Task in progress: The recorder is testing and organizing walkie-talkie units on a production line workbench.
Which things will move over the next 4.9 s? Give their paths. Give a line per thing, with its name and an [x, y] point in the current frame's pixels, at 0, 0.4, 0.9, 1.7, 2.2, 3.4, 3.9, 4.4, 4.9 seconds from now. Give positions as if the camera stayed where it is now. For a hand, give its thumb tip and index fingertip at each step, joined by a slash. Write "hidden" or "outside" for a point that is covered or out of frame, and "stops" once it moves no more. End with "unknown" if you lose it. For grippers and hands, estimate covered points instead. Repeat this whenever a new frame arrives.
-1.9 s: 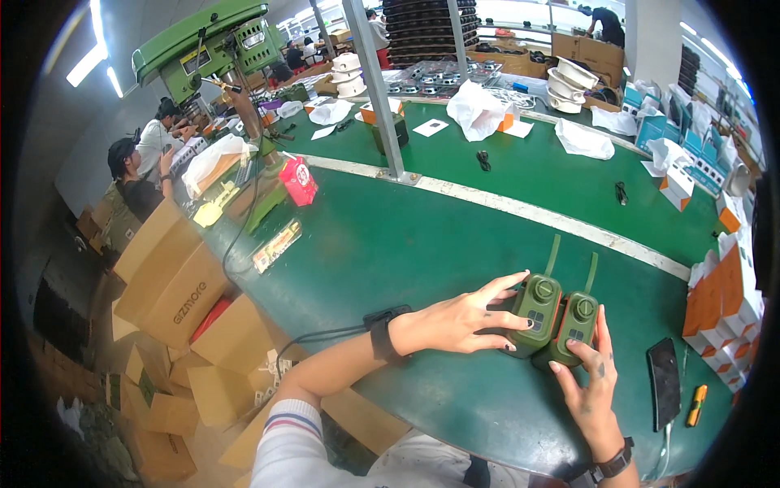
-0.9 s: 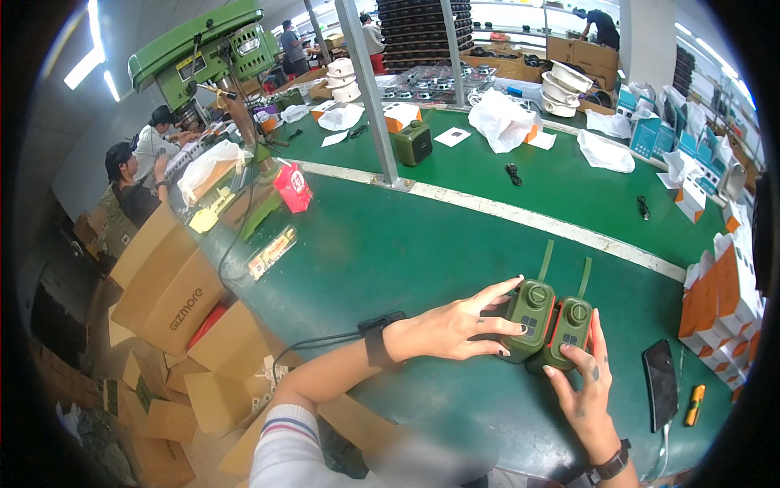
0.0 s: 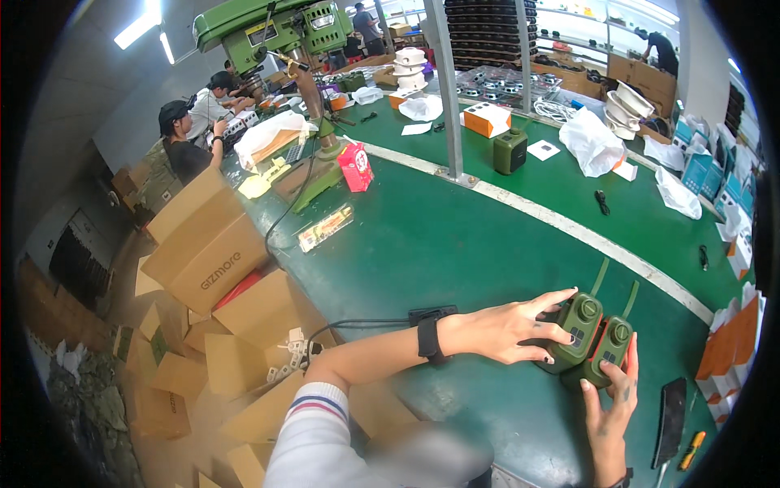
left hand: [539, 361]/[569, 344] [541, 361]/[568, 342] [540, 361]/[568, 344] [533, 356]/[563, 338] [541, 369]/[567, 341] [550, 362]/[569, 330] [552, 371]/[574, 342] [553, 369]/[575, 339] unknown
right hand: [584, 386]/[605, 366] [592, 381]/[607, 365] [582, 388]/[604, 366] [575, 386]/[614, 353] [575, 386]/[619, 348] [575, 376]/[629, 327] [586, 389]/[638, 338] [590, 389]/[640, 337] unknown

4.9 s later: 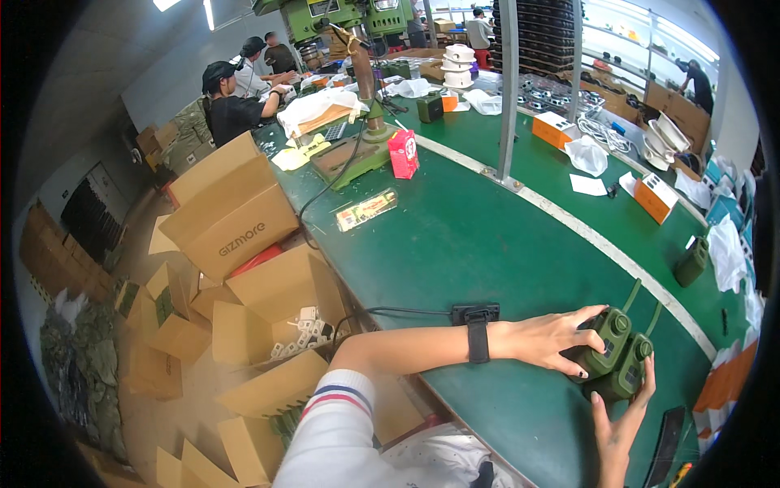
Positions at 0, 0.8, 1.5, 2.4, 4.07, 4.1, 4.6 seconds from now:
olive green walkie-talkie unit: [600, 342] [595, 346] [588, 189] [659, 233] stops
olive green walkie-talkie unit: [634, 363] [646, 360] [691, 250] [723, 308] stops
olive green walkie-talkie unit: [691, 262] [691, 262] [691, 262] [714, 290] [601, 344] [603, 353] [635, 353]
olive green walkie-talkie unit: [429, 109] [429, 109] [429, 109] [429, 109] [514, 223] [523, 231] [612, 338]

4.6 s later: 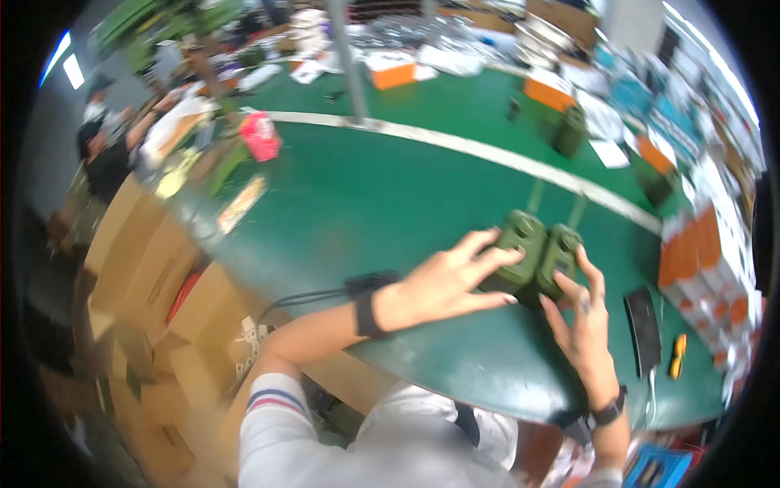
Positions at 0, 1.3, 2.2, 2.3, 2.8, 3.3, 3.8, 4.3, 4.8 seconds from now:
olive green walkie-talkie unit: [514, 253] [520, 252] [513, 254] [511, 256] [525, 247] [542, 255] [549, 251] [551, 252] [541, 252]
left hand: [503, 302]/[516, 253] [497, 296]/[502, 292] [498, 293]/[499, 284] [497, 294]/[498, 285] [491, 296]/[497, 286] [495, 299]/[502, 271] [493, 298]/[505, 262] [499, 298]/[518, 257] [494, 296]/[514, 269]
right hand: [544, 301]/[560, 275] [548, 317]/[562, 291] [552, 312]/[566, 288] [552, 312]/[564, 289] [545, 309]/[558, 282] [543, 315]/[557, 286] [543, 313]/[558, 280] [542, 312]/[563, 276] [543, 312]/[564, 287]

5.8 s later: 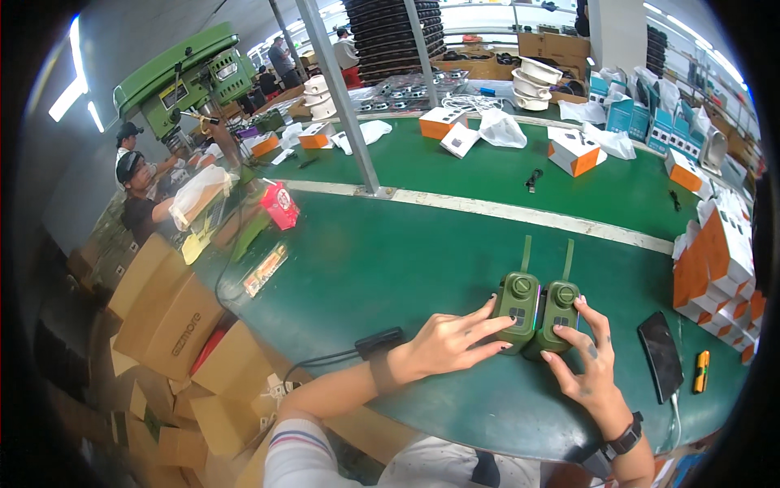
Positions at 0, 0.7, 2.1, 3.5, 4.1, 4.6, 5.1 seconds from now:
olive green walkie-talkie unit: [558, 317] [559, 317] [558, 317] [558, 316] [541, 314] [539, 312] [537, 309]
left hand: [499, 345]/[509, 316] [498, 346]/[510, 317] [496, 344]/[508, 317] [499, 349]/[511, 318] [484, 335]/[494, 316] stops

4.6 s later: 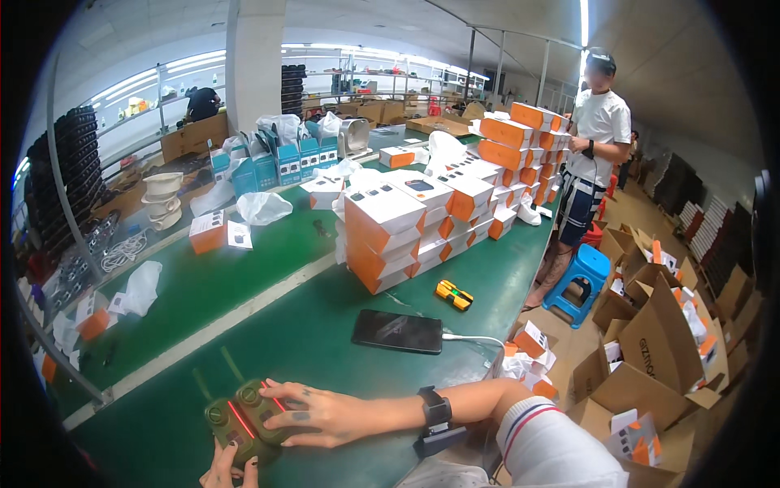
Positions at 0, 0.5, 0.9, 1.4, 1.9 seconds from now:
right hand: [292, 444]/[271, 425] [292, 441]/[270, 422] [291, 445]/[266, 427] [350, 395]/[331, 336] [405, 349]/[392, 300]

